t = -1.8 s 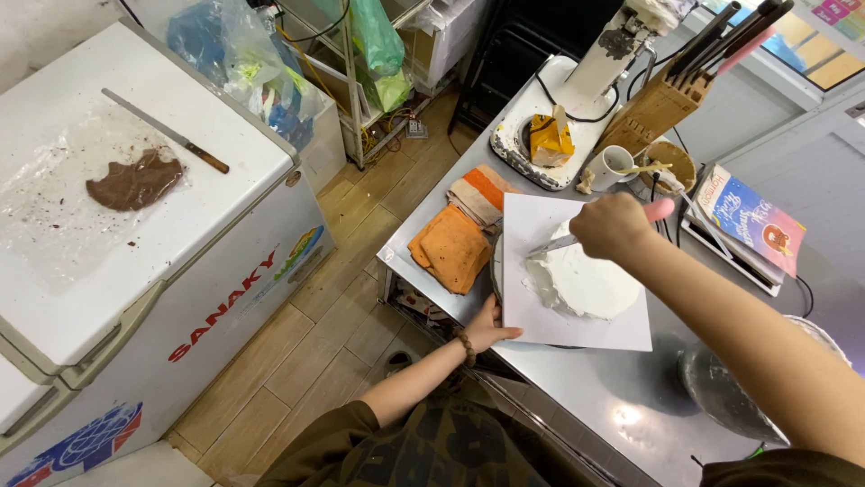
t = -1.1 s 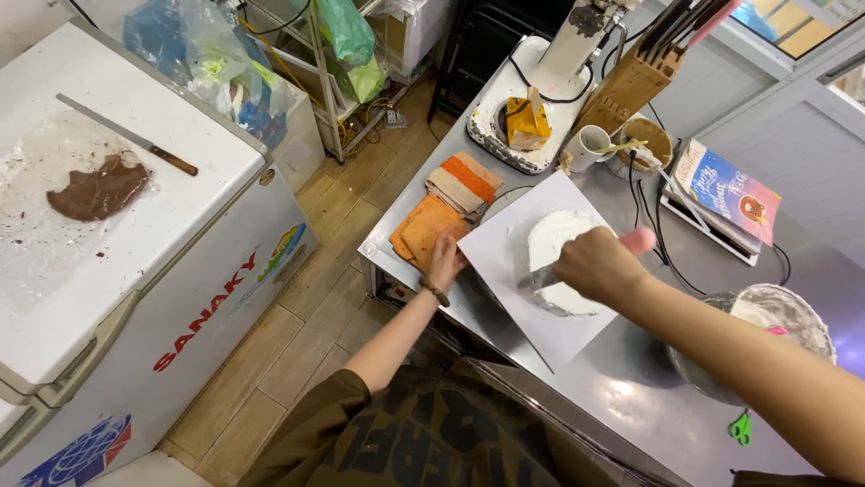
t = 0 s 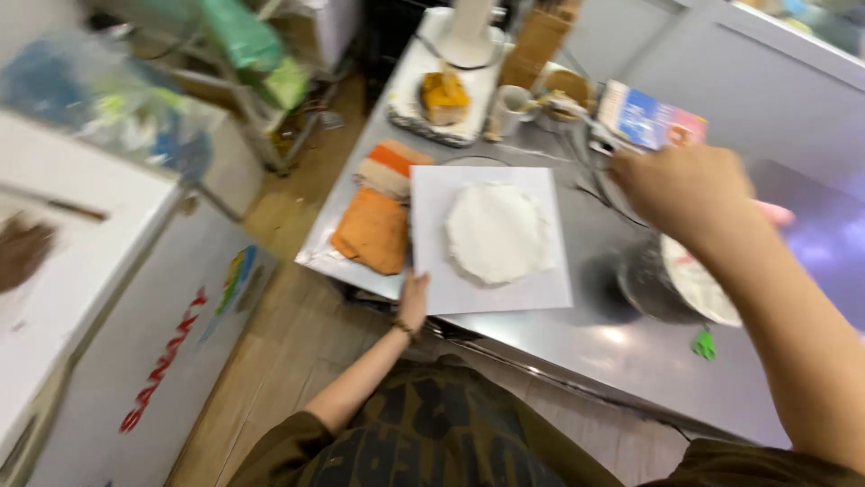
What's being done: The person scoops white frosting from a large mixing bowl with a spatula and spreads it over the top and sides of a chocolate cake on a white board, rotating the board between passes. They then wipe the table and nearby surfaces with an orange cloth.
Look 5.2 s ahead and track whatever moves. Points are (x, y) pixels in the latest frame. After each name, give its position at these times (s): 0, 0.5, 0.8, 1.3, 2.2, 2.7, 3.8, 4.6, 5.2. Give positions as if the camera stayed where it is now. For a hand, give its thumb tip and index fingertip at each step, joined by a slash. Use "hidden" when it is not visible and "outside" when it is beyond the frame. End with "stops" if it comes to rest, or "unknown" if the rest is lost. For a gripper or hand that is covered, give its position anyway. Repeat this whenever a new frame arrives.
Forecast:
white frosted cake on square white board: (492, 237) (475, 240) (477, 239) (471, 239) (499, 232) stops
metal icing spatula with pink handle: (683, 183) (854, 359) outside (748, 306) (699, 245) (497, 207) (486, 204) (494, 205) (478, 193)
round metal cake turntable: (476, 164) (456, 163) (456, 164) (451, 166) hidden hidden hidden hidden hidden
left hand: (425, 275)/(418, 270) (421, 295)/(420, 284) (430, 299)/(424, 287) (429, 301)/(424, 292) (428, 271)/(417, 264) (433, 269)/(432, 249) (435, 269)/(429, 247) (428, 251)/(426, 232) (450, 271)/(448, 262)
right hand: (624, 179)/(634, 180) (854, 349)/(858, 353) outside (751, 297)/(753, 294) (737, 272)/(699, 238) (500, 215)/(494, 220) (501, 220)/(485, 222) (494, 210)/(495, 213) (473, 202)/(474, 203)

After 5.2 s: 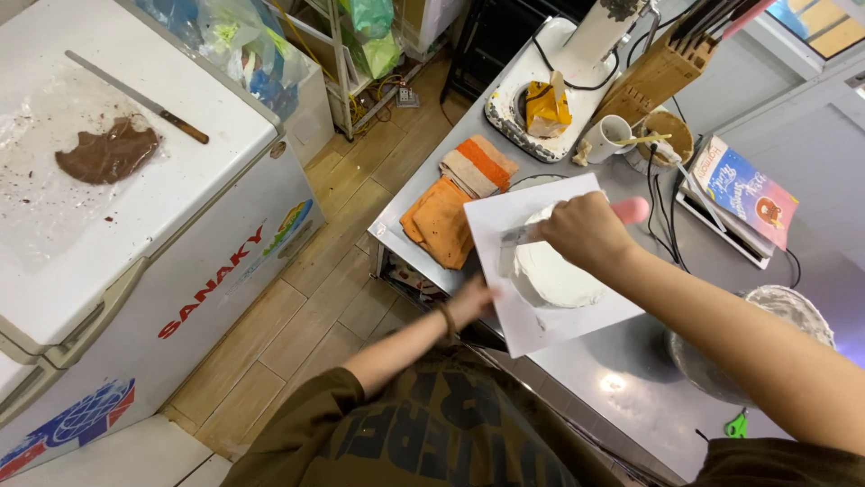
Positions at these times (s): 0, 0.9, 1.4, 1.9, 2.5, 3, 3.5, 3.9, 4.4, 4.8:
white frosted cake on square white board: (556, 262) (559, 248) (567, 252) (564, 244) (562, 245) (562, 240) (569, 242) (574, 245) (567, 247) (559, 244)
metal icing spatula with pink handle: (568, 225) (572, 262) (567, 225) (580, 260) (574, 222) (590, 260) (596, 265) (599, 275) (595, 275) (585, 270)
round metal cake turntable: hidden hidden hidden hidden hidden (580, 318) (502, 275) hidden hidden hidden
left hand: (501, 288)/(500, 277) (500, 274)/(486, 245) (512, 299)/(503, 272) (476, 224)/(469, 209) (505, 296)/(501, 276) (510, 274)/(500, 262) (477, 226)/(467, 215) (497, 260)/(491, 251) (496, 257)/(489, 234) (458, 257)/(505, 276)
right hand: (560, 232)/(560, 233) (578, 258)/(582, 262) (570, 231)/(572, 231) (579, 259)/(583, 262) (572, 231)/(576, 234) (598, 264)/(603, 270) (607, 271)/(615, 279) (606, 278)/(612, 287) (602, 281)/(606, 288) (596, 273)/(598, 279)

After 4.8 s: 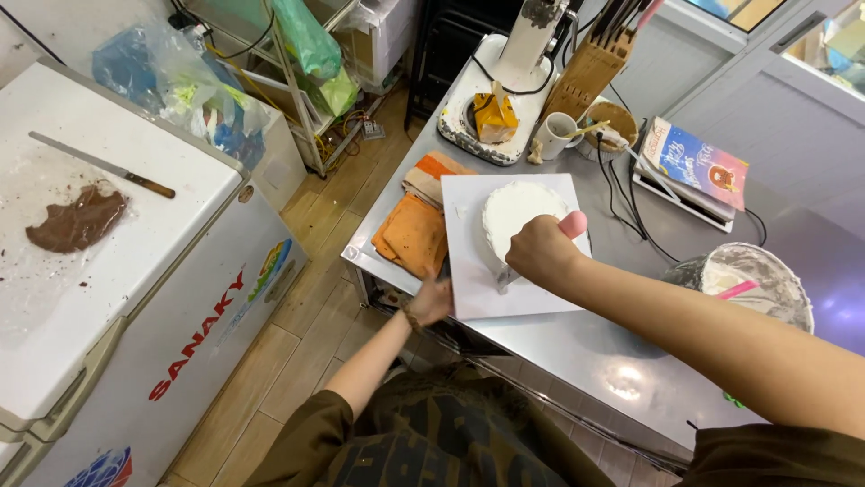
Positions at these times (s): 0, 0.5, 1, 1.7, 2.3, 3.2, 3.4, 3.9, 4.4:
metal icing spatula with pink handle: (537, 254) (561, 259) (774, 364) (726, 473) (629, 433) (594, 346) (587, 349) (584, 347) (573, 348)
round metal cake turntable: hidden (518, 307) (500, 307) (477, 308) hidden hidden hidden hidden hidden
left hand: (425, 265)/(475, 277) (405, 264)/(462, 254) (449, 261)/(472, 266) (463, 293)/(471, 287) (400, 287)/(427, 260) (460, 290)/(449, 282) (515, 342)/(509, 320) (441, 296)/(492, 301) (435, 298)/(480, 298)
right hand: (546, 256)/(550, 261) (563, 263)/(567, 267) (790, 419)/(798, 384) outside (641, 447)/(630, 453) (599, 358)/(596, 367) (592, 363)/(590, 370) (588, 357)/(584, 364) (579, 360)/(578, 370)

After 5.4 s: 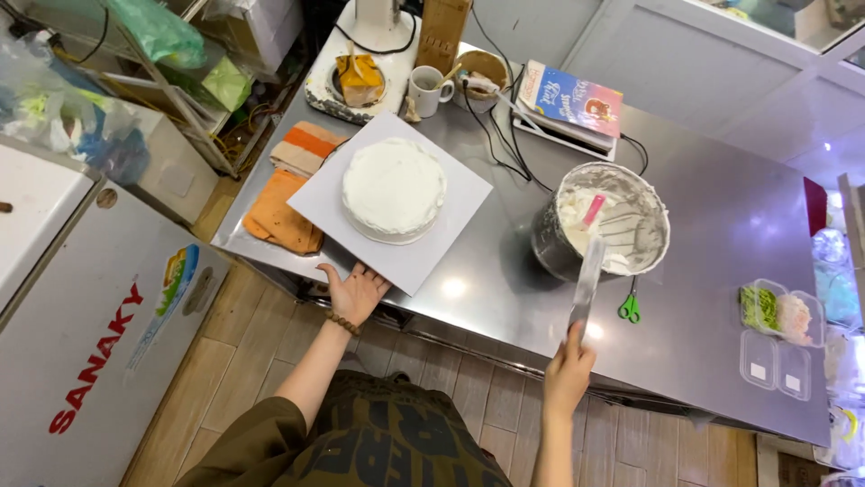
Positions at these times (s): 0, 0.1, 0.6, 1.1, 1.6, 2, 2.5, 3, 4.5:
metal icing spatula with pink handle: (581, 307) (573, 334) (482, 274) (470, 249) (425, 234) (440, 226) (444, 225) (437, 221) (441, 212)
round metal cake turntable: hidden hidden hidden hidden (323, 196) hidden hidden hidden (424, 255)
left hand: (314, 262)/(376, 250) (316, 261)/(377, 250) (281, 236)/(334, 231) (289, 222)/(342, 234) (324, 226)/(350, 237) (295, 220)/(335, 231) (266, 217)/(316, 221) (262, 219)/(318, 221) (274, 226)/(329, 229)
right hand: (564, 346)/(579, 322) (551, 371)/(566, 347) (479, 307)/(487, 285) (456, 270)/(464, 254) (422, 254)/(423, 236) (434, 246)/(436, 235) (442, 247)/(445, 236) (441, 249)/(440, 239) (441, 236)/(443, 224)

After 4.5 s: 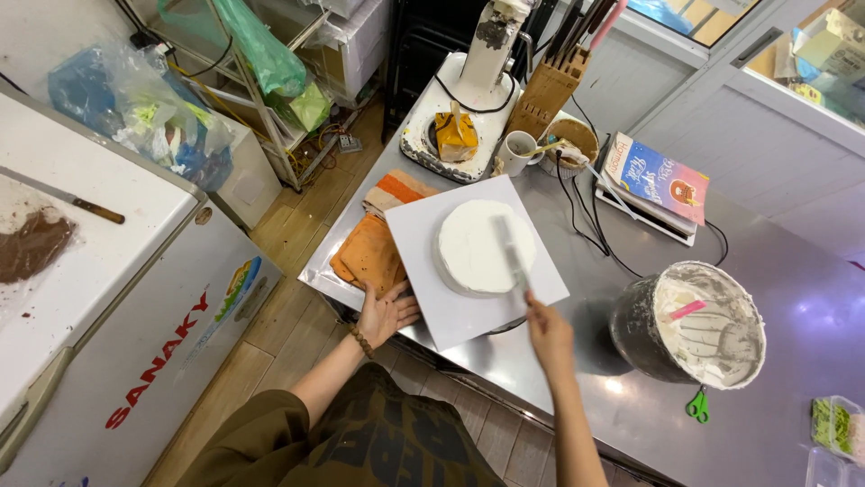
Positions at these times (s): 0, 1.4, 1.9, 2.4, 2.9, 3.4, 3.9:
white frosted cake on square white board: (481, 253) (479, 256) (476, 249) (485, 259) (486, 256) (474, 262) (441, 244)
metal icing spatula with pink handle: (520, 277) (724, 374) (657, 462) (710, 409) (570, 440) (576, 355) (573, 331)
round metal cake turntable: (506, 326) (421, 303) (420, 301) (426, 305) (425, 300) (428, 324) (405, 315)
left hand: (363, 277)/(409, 281) (369, 289)/(407, 291) (406, 316)/(445, 317) (423, 327)/(468, 332) (388, 269)/(421, 269) (376, 277)/(408, 283) (335, 302)/(401, 294)
right hand: (529, 312)/(531, 299) (683, 395)/(701, 384) outside/(651, 479) (708, 416)/(702, 421) (568, 449)/(564, 453) (564, 368)/(588, 356) (690, 398)/(708, 390)

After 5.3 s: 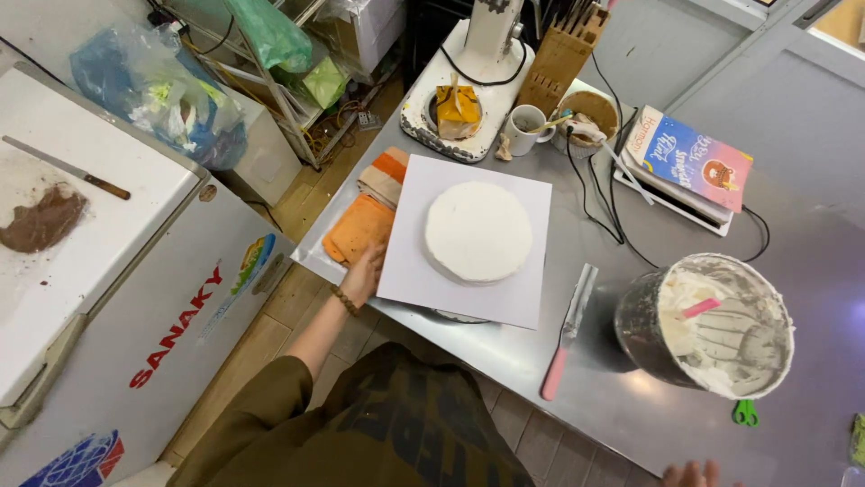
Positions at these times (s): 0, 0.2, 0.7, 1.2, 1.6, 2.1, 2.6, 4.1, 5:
clear plastic frosting scraper: hidden (606, 358) (506, 318) (471, 297) (489, 290) (495, 284) (507, 288) (517, 282) (517, 289)
round metal cake turntable: (459, 317) (473, 317) hidden hidden hidden hidden hidden (484, 314) hidden
left hand: (368, 244)/(392, 246) (396, 259)/(406, 259) (370, 261)/(398, 270) (371, 262)/(414, 275) (350, 248)/(396, 257) (348, 244)/(398, 259) (337, 237)/(397, 240) (337, 225)/(396, 241) (331, 217)/(388, 217)
right hand: (705, 481)/(722, 466) (591, 383)/(624, 373) (509, 324)/(516, 311) (469, 307)/(474, 302) (487, 299)/(492, 300) (495, 292)/(500, 291) (506, 296)/(511, 295) (519, 286)/(526, 289) (522, 285)/(524, 283)

